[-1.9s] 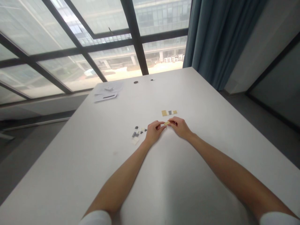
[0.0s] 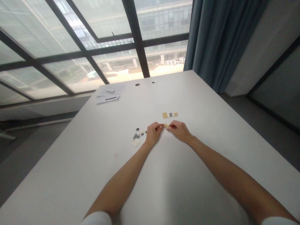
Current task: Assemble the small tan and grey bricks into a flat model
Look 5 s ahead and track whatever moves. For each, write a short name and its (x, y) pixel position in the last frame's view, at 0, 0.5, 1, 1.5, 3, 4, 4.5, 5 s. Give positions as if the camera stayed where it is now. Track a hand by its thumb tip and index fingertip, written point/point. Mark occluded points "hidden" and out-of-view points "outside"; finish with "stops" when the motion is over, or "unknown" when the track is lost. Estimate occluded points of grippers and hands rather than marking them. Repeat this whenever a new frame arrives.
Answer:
left hand: (164, 126)/(165, 126) (164, 126)/(165, 125) (167, 128)/(165, 124) (167, 128)/(165, 124) (166, 128)/(166, 123) (166, 128)/(165, 124) (166, 129)/(166, 126) (165, 131)/(163, 133)
right hand: (167, 129)/(170, 129) (168, 128)/(170, 130) (168, 127)/(170, 129) (169, 127)/(170, 129) (168, 128)/(166, 124) (168, 128)/(166, 124) (168, 128)/(166, 126) (168, 129)/(170, 131)

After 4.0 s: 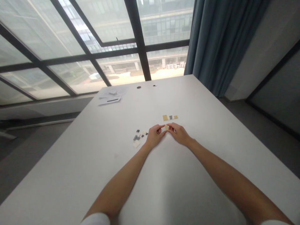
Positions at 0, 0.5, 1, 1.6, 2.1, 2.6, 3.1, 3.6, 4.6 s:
small grey brick plate: (135, 137) (135, 137) (135, 137) (135, 137) (135, 137) (135, 137) (135, 137) (133, 136) (167, 125)
left hand: (166, 131)/(166, 126) (166, 132)/(166, 129) (165, 133)/(163, 135) (164, 127)/(164, 126) (165, 125)/(164, 124) (165, 125)/(164, 123) (164, 130)/(163, 129) (135, 140)/(137, 134) (169, 129)/(166, 124)
right hand: (168, 130)/(166, 126) (168, 131)/(166, 129) (168, 131)/(170, 133) (166, 127)/(167, 126) (166, 124)/(166, 123) (166, 124)/(167, 123) (169, 126)/(168, 125) (171, 129)/(169, 128) (171, 129)/(168, 124)

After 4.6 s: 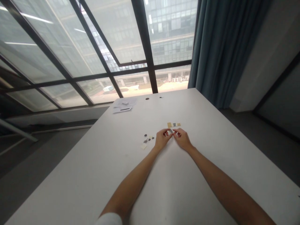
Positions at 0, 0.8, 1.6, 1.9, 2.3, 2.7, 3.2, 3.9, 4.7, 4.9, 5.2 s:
right hand: (175, 134)/(172, 130) (173, 136)/(169, 132) (172, 135)/(172, 133) (172, 134)/(172, 133) (172, 134)/(173, 134) (172, 135)/(172, 136) (171, 135)/(170, 136) (171, 137)/(169, 133) (172, 135)/(172, 132) (172, 135)/(173, 133) (172, 134)/(174, 135)

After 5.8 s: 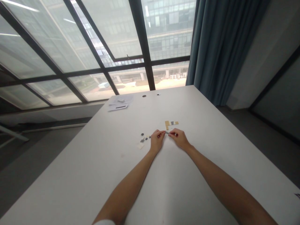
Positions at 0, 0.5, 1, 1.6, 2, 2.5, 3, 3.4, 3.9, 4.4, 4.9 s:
small grey brick plate: (167, 133) (167, 133) (169, 131) (171, 129) (171, 128) (169, 129) stops
right hand: (169, 134)/(170, 135) (168, 136)/(165, 132) (170, 133)/(169, 129) stops

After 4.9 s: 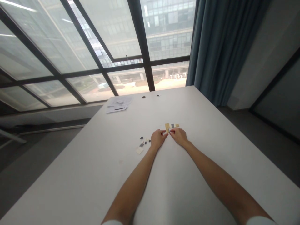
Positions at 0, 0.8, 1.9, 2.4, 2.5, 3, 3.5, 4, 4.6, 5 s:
tiny white brick: hidden hidden hidden (142, 141) (143, 141) (158, 136) (167, 140) stops
left hand: (167, 134)/(165, 131) (168, 139)/(168, 142) (148, 132)/(149, 129) (142, 143)/(143, 142) (143, 142)/(144, 142) (158, 138)/(159, 137) (167, 141)/(167, 140) stops
right hand: (171, 133)/(170, 132) (173, 136)/(173, 139) (173, 136)/(173, 139) (173, 136)/(174, 139) (173, 136)/(174, 139) (171, 138)/(170, 139) (169, 140)/(167, 140) stops

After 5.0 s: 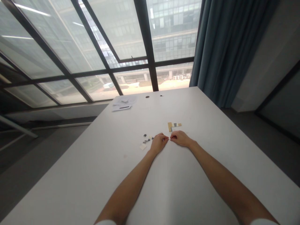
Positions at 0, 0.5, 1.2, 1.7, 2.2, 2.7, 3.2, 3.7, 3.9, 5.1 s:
tiny white brick: (170, 138) (169, 138) (169, 139) (170, 139) (170, 139) (169, 139) (169, 138) (169, 139) (169, 139) (174, 131)
right hand: (171, 139)/(171, 140) (171, 139)/(170, 139) (171, 139)/(171, 139) (171, 140)/(171, 139) (170, 139)/(171, 139) (171, 139)/(171, 139) (171, 139)/(170, 139) (171, 139)/(170, 139) (171, 139)/(171, 138) (174, 131)/(174, 132)

